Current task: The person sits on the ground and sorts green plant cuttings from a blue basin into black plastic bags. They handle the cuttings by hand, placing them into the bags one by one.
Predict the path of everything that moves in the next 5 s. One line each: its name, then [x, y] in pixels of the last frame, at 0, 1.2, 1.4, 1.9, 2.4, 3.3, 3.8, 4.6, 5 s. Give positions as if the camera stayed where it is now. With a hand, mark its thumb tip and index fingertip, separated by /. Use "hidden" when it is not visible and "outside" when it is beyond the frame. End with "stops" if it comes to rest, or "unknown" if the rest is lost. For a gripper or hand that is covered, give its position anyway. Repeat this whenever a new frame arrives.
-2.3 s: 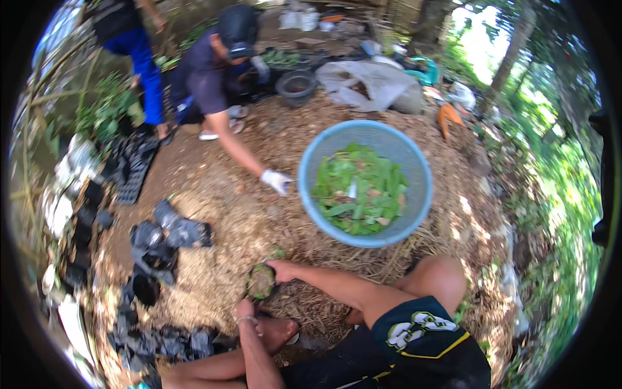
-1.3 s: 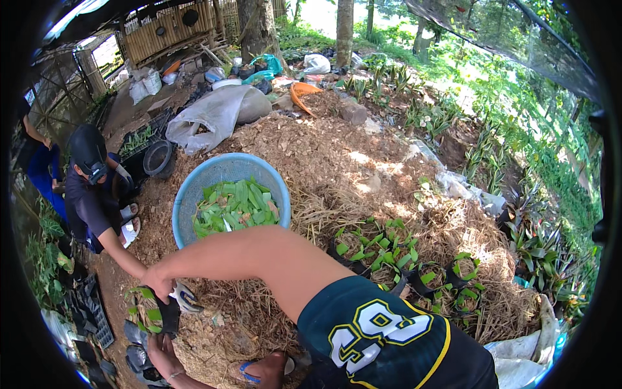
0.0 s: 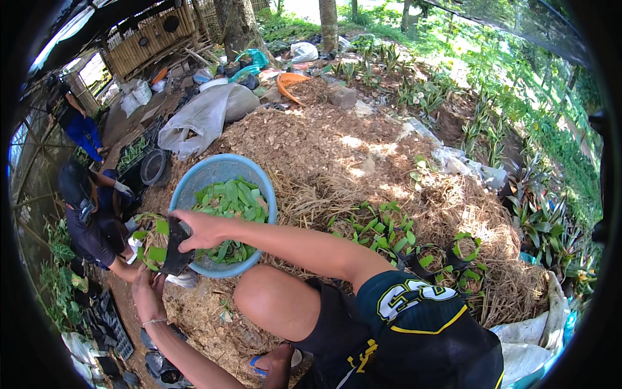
black polybag with straw and green cuttings: [162, 243] [195, 224] [191, 228] [193, 222] [248, 196] [368, 195] [413, 257] [423, 283] [403, 273]
left hand: [144, 268]/[147, 259] [184, 251]/[177, 241] [180, 254]/[174, 245] [183, 249]/[175, 242] [230, 222]/[219, 208] [350, 214]/[333, 197] [402, 276]/[388, 257] [404, 305]/[397, 290] [386, 293]/[377, 278]
right hand: [182, 252]/[171, 214] [214, 247]/[204, 203] [209, 250]/[197, 208] [210, 248]/[202, 201] [263, 227]/[267, 177] [373, 231]/[379, 178] [436, 250]/[415, 241] [440, 256]/[416, 270] [426, 243]/[407, 256]

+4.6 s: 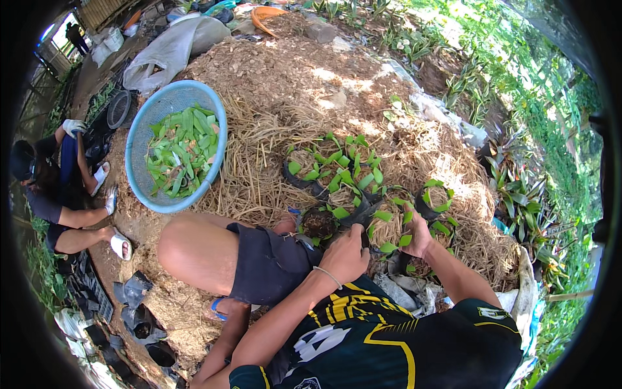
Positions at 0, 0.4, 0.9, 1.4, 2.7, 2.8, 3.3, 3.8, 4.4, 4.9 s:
black polybag with straw and green cuttings: [388, 228] [365, 213] [362, 216] [358, 212] [473, 212] [471, 211] [463, 208] hidden hidden hidden
left hand: [365, 250]/[358, 232] [345, 234]/[335, 216] [339, 236]/[333, 219] [333, 232]/[328, 213] [361, 233]/[359, 208] [361, 233]/[359, 209] [358, 234]/[358, 209] [365, 232]/[358, 210] [323, 237]/[321, 205] [199, 239]/[204, 242]
right hand: [408, 201]/[381, 213] [393, 182]/[372, 196] [392, 192]/[365, 202] [379, 211]/[368, 187] [479, 219]/[474, 218] [476, 218]/[471, 215] [468, 213]/[468, 212] [466, 224]/[463, 227] [473, 151]/[474, 152] [321, 38]/[313, 21]

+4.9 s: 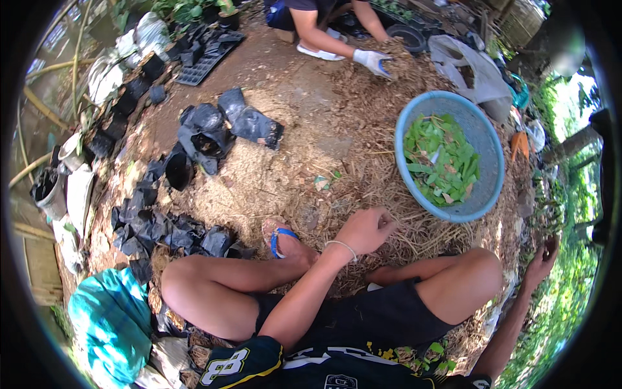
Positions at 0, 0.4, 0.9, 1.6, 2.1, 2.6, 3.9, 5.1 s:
black polybag filled with straw: hidden [185, 332] [185, 332] [185, 332] [185, 332] [185, 332] [208, 302] [149, 275]
left hand: [394, 226]/[386, 226] [324, 269]/[320, 268] [160, 326]/[152, 324] [196, 388]/outside [190, 349]/[173, 341] [241, 317]/[230, 306] [240, 307]/[213, 296] [148, 289]/[135, 278]
right hand: [544, 247]/[554, 235] [408, 162]/[395, 153] [352, 224]/[338, 219] [363, 225]/[352, 220] [364, 229]/[355, 224] [372, 229]/[362, 225] [377, 228]/[366, 222] [365, 233]/[353, 228]

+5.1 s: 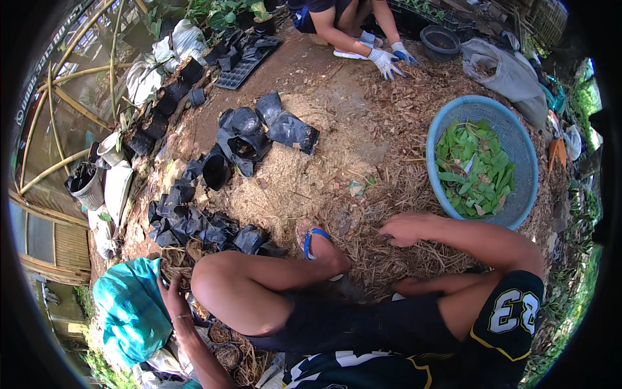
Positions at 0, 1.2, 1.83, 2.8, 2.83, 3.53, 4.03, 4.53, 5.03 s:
black polybag filled with straw: [177, 265] [342, 214] [330, 208] [334, 212] [334, 211] [341, 205] [345, 208] [340, 207] [335, 211]
left hand: [176, 278]/[165, 267] [341, 220]/[331, 215] [341, 217]/[331, 211] [331, 221]/[328, 222] [332, 221]/[328, 221] [342, 207]/[341, 203] [344, 210]/[344, 204] [338, 212]/[338, 205] [333, 213]/[327, 216]
right hand: [394, 241]/[383, 235] [387, 244]/[380, 241] [345, 221]/[336, 208] [345, 228]/[342, 212] [344, 228]/[342, 212] [354, 210]/[356, 200] [357, 211]/[357, 205] [349, 214]/[349, 201] [346, 210]/[349, 202]

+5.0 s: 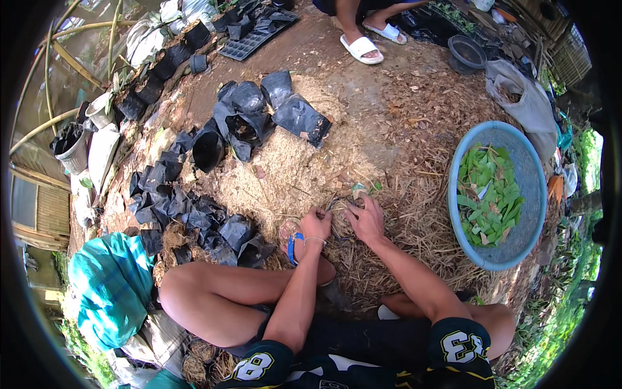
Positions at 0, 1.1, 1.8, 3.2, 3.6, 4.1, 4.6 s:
left hand: [330, 212]/[323, 214] [327, 221]/[320, 221] [324, 223]/[320, 224] [330, 214]/[329, 206] [337, 217]/[336, 211] [331, 207]/[329, 202] [331, 207]/[327, 200]
right hand: [346, 213]/[349, 205] [337, 225]/[339, 221] [334, 227]/[337, 221] [349, 212]/[348, 207] [348, 216]/[348, 213] [344, 206]/[342, 195] [376, 176]/[372, 168]

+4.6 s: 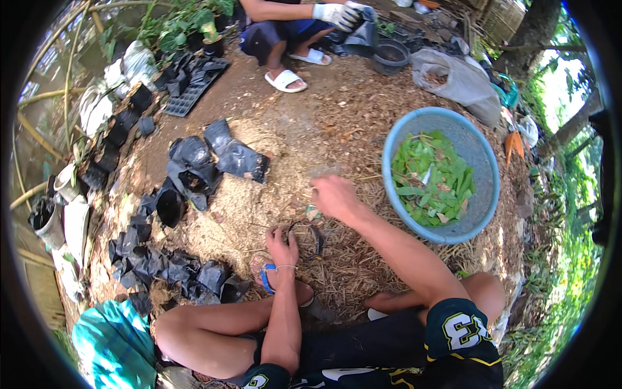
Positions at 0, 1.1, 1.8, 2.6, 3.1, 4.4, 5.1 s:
long green leaf cutting: hidden hidden [419, 125] [343, 212] [346, 204] [313, 238] [316, 233]
left hand: [290, 233]/[285, 228] [304, 230]/[302, 218] [309, 228]/[306, 217] [341, 226]/[341, 225] [338, 258]/[335, 256] [305, 241]/[301, 237] [307, 240]/[306, 233]
right hand: [320, 194]/[315, 189] [426, 155]/[423, 151] [428, 118]/[430, 120] [344, 206]/[344, 199] [346, 202]/[347, 196] [318, 239]/[311, 231] [319, 237]/[315, 229]

